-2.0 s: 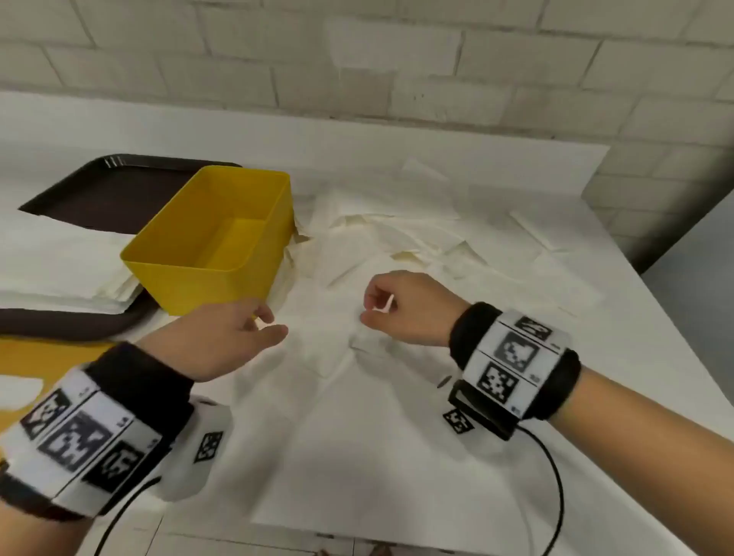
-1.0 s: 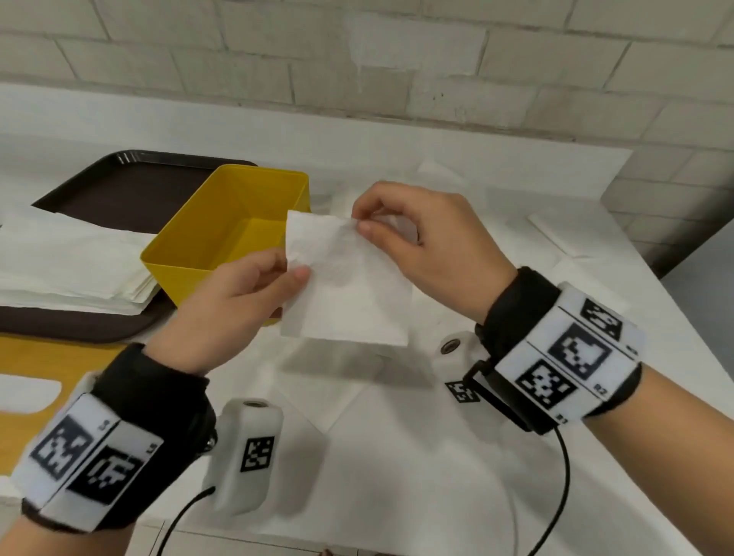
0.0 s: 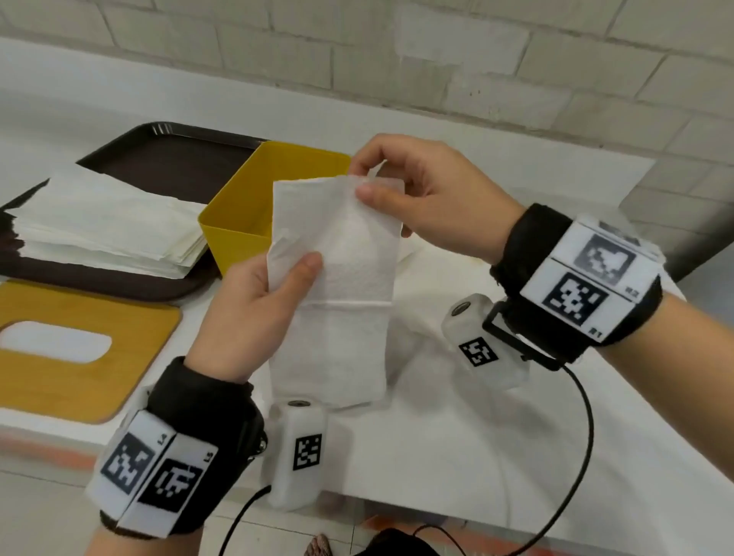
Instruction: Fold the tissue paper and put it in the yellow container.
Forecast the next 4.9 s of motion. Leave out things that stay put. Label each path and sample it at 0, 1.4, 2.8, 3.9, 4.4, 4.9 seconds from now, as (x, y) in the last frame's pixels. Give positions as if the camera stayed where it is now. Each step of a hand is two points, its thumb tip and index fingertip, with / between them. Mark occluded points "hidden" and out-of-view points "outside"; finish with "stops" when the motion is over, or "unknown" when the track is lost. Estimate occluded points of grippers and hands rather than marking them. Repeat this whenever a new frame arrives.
white tissue bunch: (333, 292) (304, 229) (336, 218) (364, 226) (405, 299) (415, 298)
white tissue: hidden (386, 269) (393, 218) (427, 321) hidden hidden
left hand: (314, 250)/(331, 259) (334, 243)/(371, 267) (412, 289)/(375, 211) (362, 236)/(410, 210) (371, 244)/(402, 259) (378, 249)/(395, 265)
right hand: (353, 183)/(350, 184) (393, 205)/(404, 199) (469, 232)/(440, 185) (461, 205)/(471, 209) (436, 229)/(445, 241) (426, 222)/(443, 233)

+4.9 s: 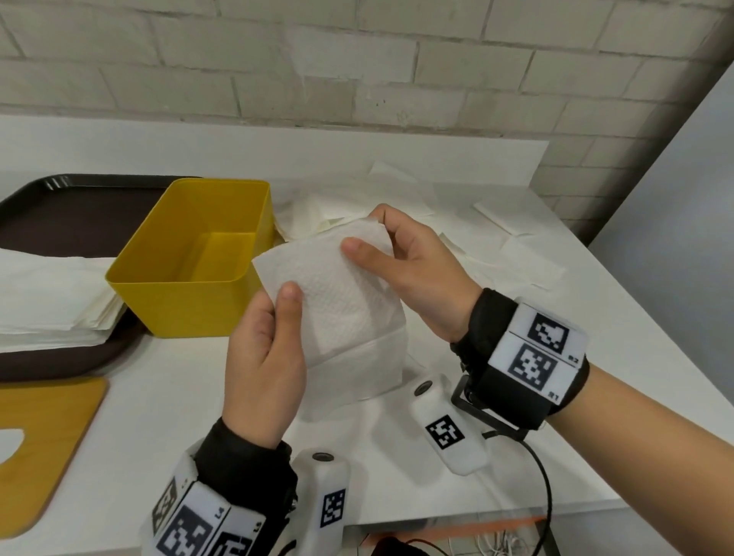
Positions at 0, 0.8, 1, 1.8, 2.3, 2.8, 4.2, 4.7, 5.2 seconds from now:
white tissue bunch: (342, 315) (280, 323) (266, 315) (283, 324) (326, 392) (321, 385) (346, 307) (328, 329) (332, 337)
white tissue: hidden (368, 299) (359, 300) (391, 246) (353, 304) (326, 291) hidden hidden hidden
left hand: (292, 276)/(314, 288) (242, 296)/(263, 263) (229, 304)/(261, 281) (281, 292)/(278, 266) (305, 302)/(324, 287) (267, 285)/(292, 277) (324, 289)/(328, 262) (279, 292)/(256, 245) (287, 300)/(250, 231)
right hand: (339, 240)/(357, 248) (370, 332)/(381, 304) (359, 333)/(366, 305) (398, 204)/(412, 196) (373, 227)/(378, 233) (362, 287)/(362, 286) (370, 268)/(369, 275) (404, 248)/(417, 237) (399, 316)/(422, 267)

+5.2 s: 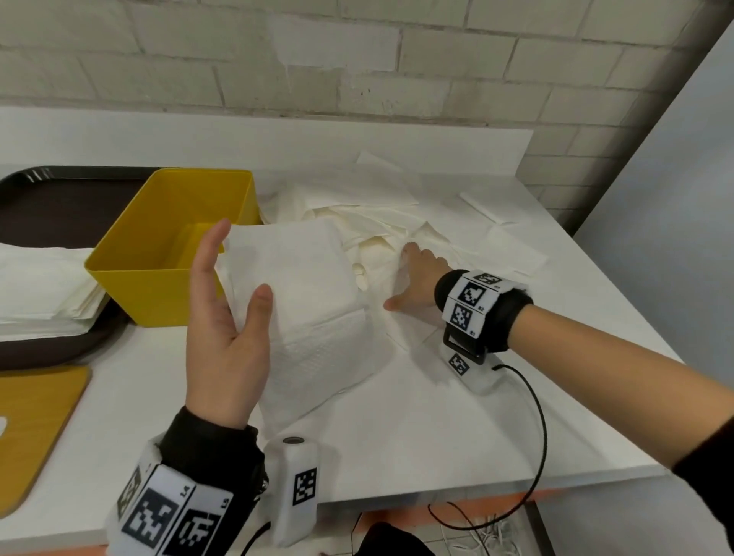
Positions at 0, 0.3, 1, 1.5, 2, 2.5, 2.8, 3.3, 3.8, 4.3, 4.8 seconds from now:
white tissue bunch: (307, 319) (306, 318) (297, 315) (265, 305) (305, 275) (305, 305) (295, 349) (287, 358) (276, 362) (276, 354) (272, 337)
white tissue: (401, 304) (403, 304) (408, 233) (327, 286) hidden hidden hidden hidden hidden hidden hidden
left hand: (264, 283)/(222, 213) (264, 287)/(275, 246) (265, 300)/(272, 248) (267, 250)/(284, 223) (289, 269)/(234, 208) (256, 303)/(257, 268) (256, 344)/(243, 306) (248, 359)/(244, 321) (244, 356)/(252, 325) (234, 355)/(231, 328) (220, 322)/(181, 306)
right hand: (382, 303)/(406, 254) (386, 266)/(393, 246) (390, 189)/(396, 195) (351, 229)/(347, 239) (327, 265)/(326, 255) (342, 271)/(321, 274) (325, 319)/(307, 319) (314, 324)/(286, 318) (313, 321)/(289, 321) (297, 324)/(277, 311) (283, 304)/(284, 308)

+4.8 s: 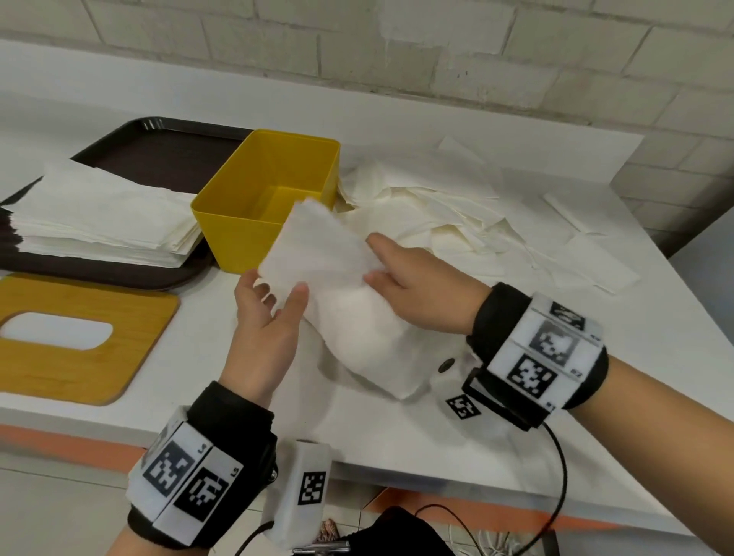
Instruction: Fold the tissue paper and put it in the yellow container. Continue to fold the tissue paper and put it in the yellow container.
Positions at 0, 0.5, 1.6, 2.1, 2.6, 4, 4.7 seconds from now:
white tissue bunch: (344, 300) (350, 287) (282, 164) (283, 189) (284, 210) hidden (341, 171)
white tissue bunch: hidden hidden hidden hidden hidden (367, 169) (334, 270)
white tissue: hidden hidden hidden hidden hidden (423, 263) (406, 289)
left hand: (300, 277)/(265, 257) (340, 297)/(328, 237) (251, 211)/(256, 189) unknown
right hand: (362, 271)/(364, 274) (356, 213)/(380, 162) (315, 141)/(293, 135) unknown

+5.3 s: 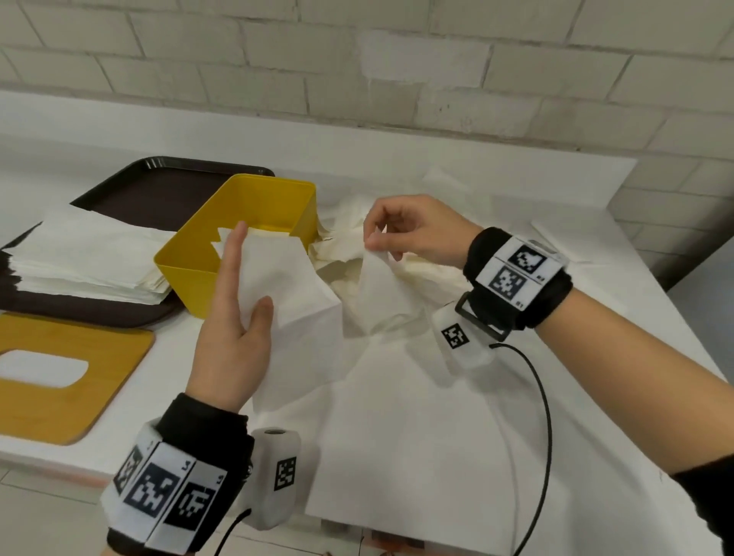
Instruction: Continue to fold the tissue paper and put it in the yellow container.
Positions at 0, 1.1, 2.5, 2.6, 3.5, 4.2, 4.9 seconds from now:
white tissue bunch: (292, 315) (339, 259) (232, 308) (236, 306) (274, 285) (332, 306) (334, 268)
white tissue: hidden (371, 385) (377, 402) (376, 398) (402, 285) (334, 224) hidden
left hand: (270, 291)/(249, 218) (317, 229)/(338, 222) (231, 299)/(227, 260) (234, 300)/(231, 258) (274, 282)/(276, 248) (288, 259)/(322, 223) (309, 249)/(263, 198)
right hand: (365, 244)/(368, 242) (373, 203)/(382, 198) (372, 370)/(375, 358) (373, 361)/(377, 355) (412, 233)/(406, 225) (362, 152)/(367, 155) (360, 221)/(369, 217)

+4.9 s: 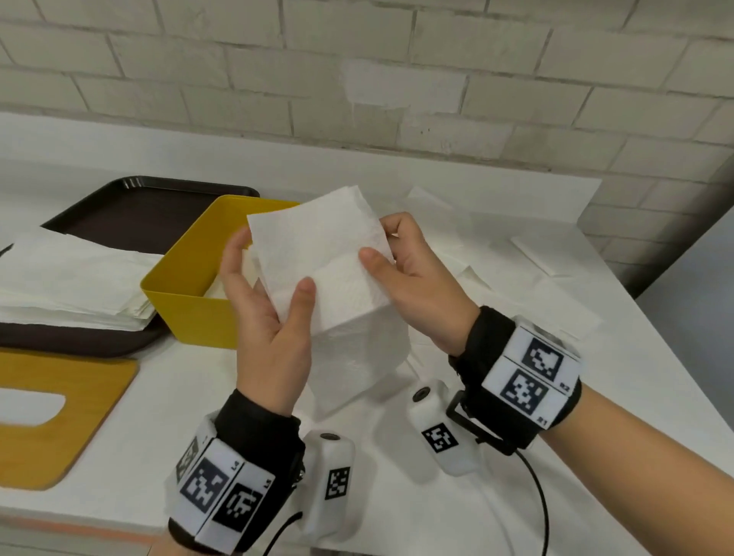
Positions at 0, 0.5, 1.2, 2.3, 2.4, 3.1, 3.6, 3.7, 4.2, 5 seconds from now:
white tissue bunch: (333, 292) (324, 306) (325, 320) (354, 289) (341, 290) (285, 392) (282, 393) (284, 393) (285, 376) (222, 200)
white tissue: hidden (416, 360) (441, 361) hidden hidden hidden hidden hidden hidden hidden
left hand: (308, 275)/(262, 225) (314, 299)/(323, 275) (310, 307)/(325, 283) (330, 268)/(341, 243) (319, 271)/(308, 235) (245, 400)/(234, 376) (239, 396)/(232, 364) (243, 395)/(244, 361) (247, 370)/(206, 341) (200, 236)/(214, 219)
right hand: (356, 245)/(366, 241) (446, 368)/(416, 366) (406, 330)/(415, 325) (378, 229)/(399, 209) (359, 274)/(368, 243) (316, 371)/(294, 354) (318, 370)/(316, 359) (326, 363)/(313, 364) (293, 352)/(303, 344) (267, 164)/(243, 157)

